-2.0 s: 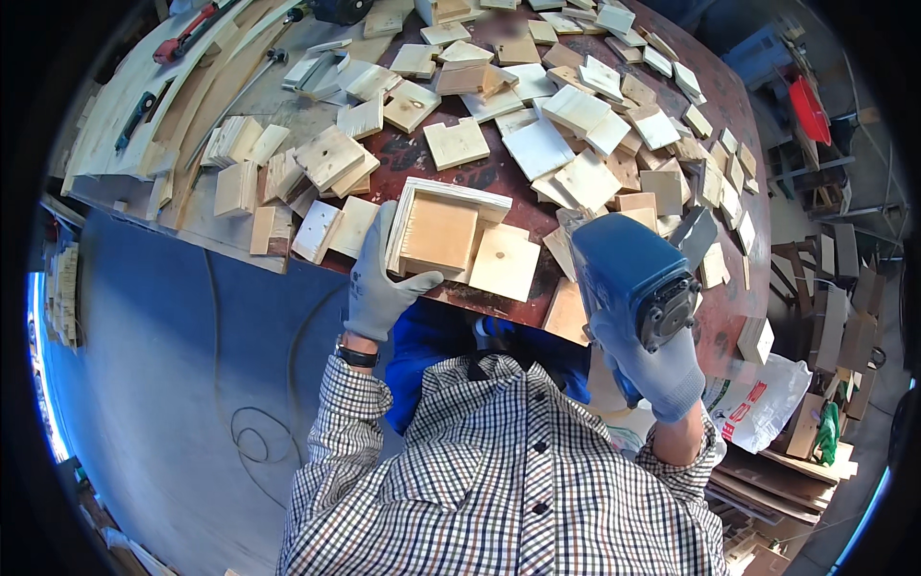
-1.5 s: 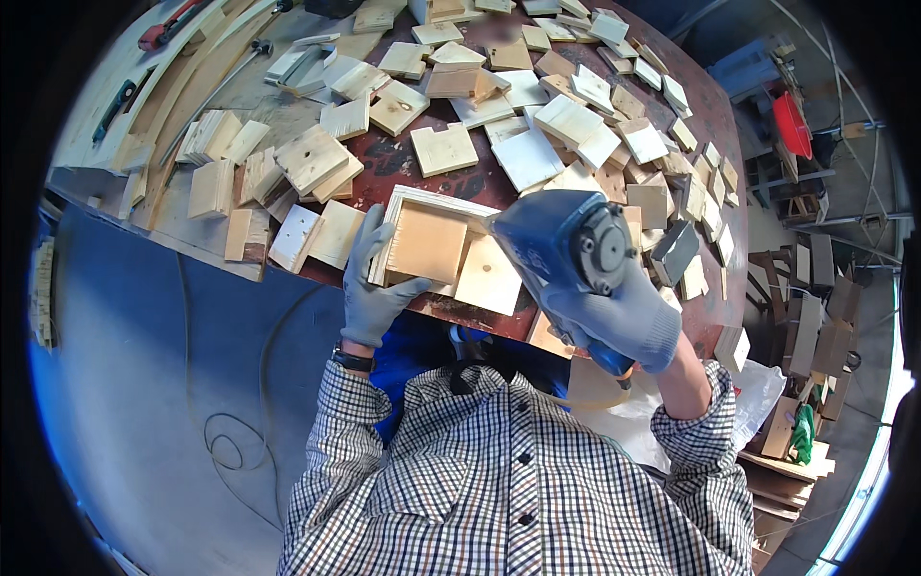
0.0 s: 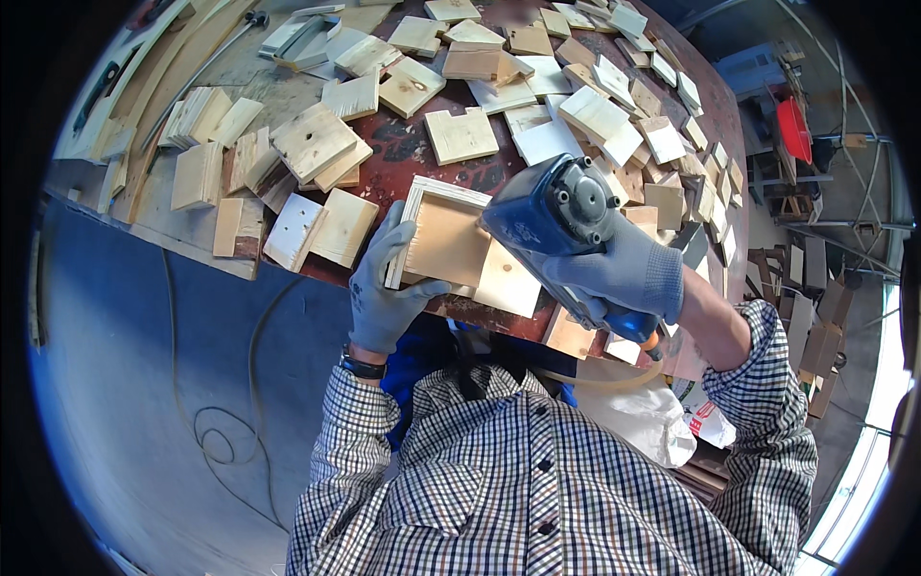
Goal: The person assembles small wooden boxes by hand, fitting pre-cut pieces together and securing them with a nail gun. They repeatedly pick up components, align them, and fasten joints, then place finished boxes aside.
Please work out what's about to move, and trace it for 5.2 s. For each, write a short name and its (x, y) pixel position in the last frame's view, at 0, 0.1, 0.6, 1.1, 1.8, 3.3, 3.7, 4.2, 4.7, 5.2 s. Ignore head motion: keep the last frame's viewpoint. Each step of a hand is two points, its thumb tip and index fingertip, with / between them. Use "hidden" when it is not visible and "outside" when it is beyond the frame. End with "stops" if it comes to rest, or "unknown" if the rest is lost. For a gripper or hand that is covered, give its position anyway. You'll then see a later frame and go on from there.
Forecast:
blue pneumatic nail gun: (558, 230) (557, 225) (559, 222) (545, 231) (510, 258) (677, 351) (673, 345) (675, 346) (660, 347) (647, 345)
stack of wooden squares: (446, 243) (444, 241) (446, 231) (436, 248) (401, 248) (598, 345) (598, 345) (530, 303) (498, 295) (490, 248)
pale wooden square with a knot: (509, 279) (509, 279) (509, 279) (509, 279) (509, 279) (513, 295) (426, 228) (423, 223) (431, 227) (433, 236)
left hand: (455, 288)/(407, 228) (453, 287)/(408, 228) (452, 292)/(410, 235) (454, 282)/(409, 219) (457, 285)/(413, 221) (502, 326)/(524, 288) (423, 273)/(440, 227) (429, 272)/(413, 204) (439, 272)/(417, 215) (443, 284)/(411, 231)
right hand: (548, 276)/(540, 254) (549, 269)/(540, 251) (547, 268)/(536, 246) (541, 280)/(523, 249) (509, 301)/(492, 280) (645, 378)/(652, 358) (640, 379)/(644, 359) (643, 376)/(644, 364) (627, 379)/(630, 364) (615, 394)/(622, 360)

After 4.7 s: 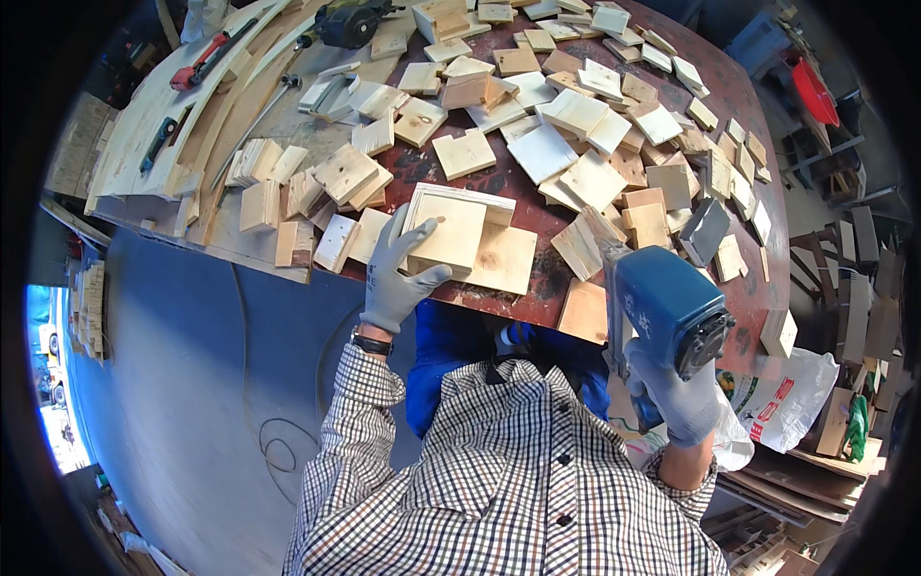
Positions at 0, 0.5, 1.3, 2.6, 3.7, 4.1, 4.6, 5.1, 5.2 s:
blue pneumatic nail gun: (665, 317) (653, 319) (549, 231) (503, 240) (573, 229) (757, 269) (743, 272) stops
stack of wooden squares: (446, 248) (444, 217) (427, 225) (440, 238) (445, 232) (444, 230) (434, 231) (455, 248) (449, 248)
pale wooden square with a knot: (446, 232) (446, 235) (454, 237) (456, 235) (443, 229) (434, 224) (425, 226) (444, 241) (439, 242)
left hand: (455, 269)/(432, 222) (456, 277)/(426, 234) (466, 284)/(424, 235) (471, 281)/(417, 229) (438, 267)/(392, 220) (469, 266)/(444, 202) (447, 257)/(447, 204) (457, 285)/(468, 223) (438, 289)/(464, 220)
right hand: (631, 353)/(636, 339) (620, 370)/(628, 336) (528, 274)/(534, 248) (501, 300)/(484, 264) (559, 270)/(565, 231) (740, 270)/(764, 276) (725, 260)/(753, 280) (723, 275)/(738, 276) (731, 288)/(742, 285)

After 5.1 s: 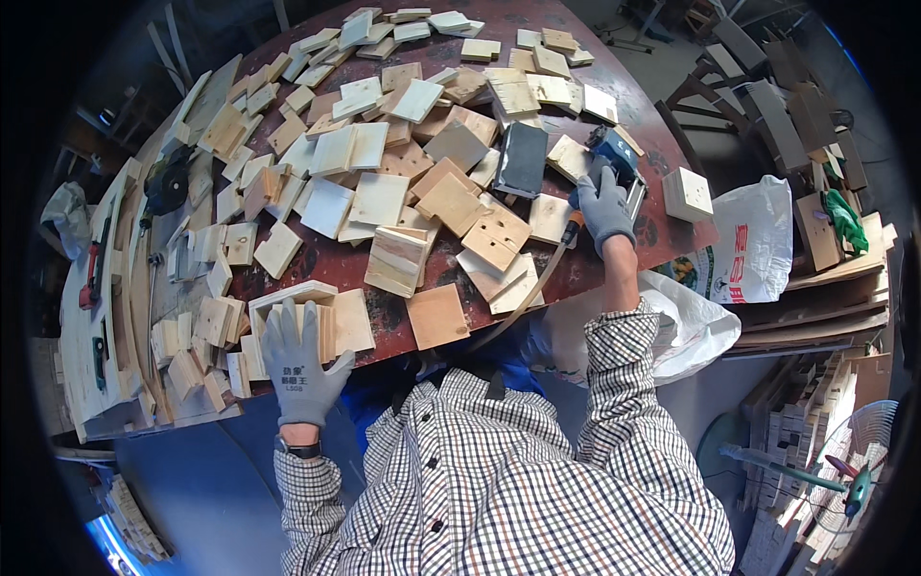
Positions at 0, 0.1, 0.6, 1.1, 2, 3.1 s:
stack of wooden squares: (308, 333) (305, 335) (310, 357) (325, 370) (323, 346) (300, 361)
pale wooden square with a knot: (296, 333) (295, 336) (297, 361) (304, 377) (309, 360) (279, 369)
dark gray rectangular block: (520, 160) (520, 160) (520, 160) (523, 153) (416, 237) (421, 220)
left hand: (331, 358)/(304, 308) (321, 369)/(299, 308) (328, 379)/(273, 330) (328, 392)/(307, 352) (317, 355)/(314, 352) (296, 392)/(280, 339)
right hand: (580, 181)/(603, 170) (597, 188)/(612, 176) (592, 188)/(615, 187) (498, 171)/(542, 145) (441, 255)/(419, 218) (444, 241)/(442, 178)

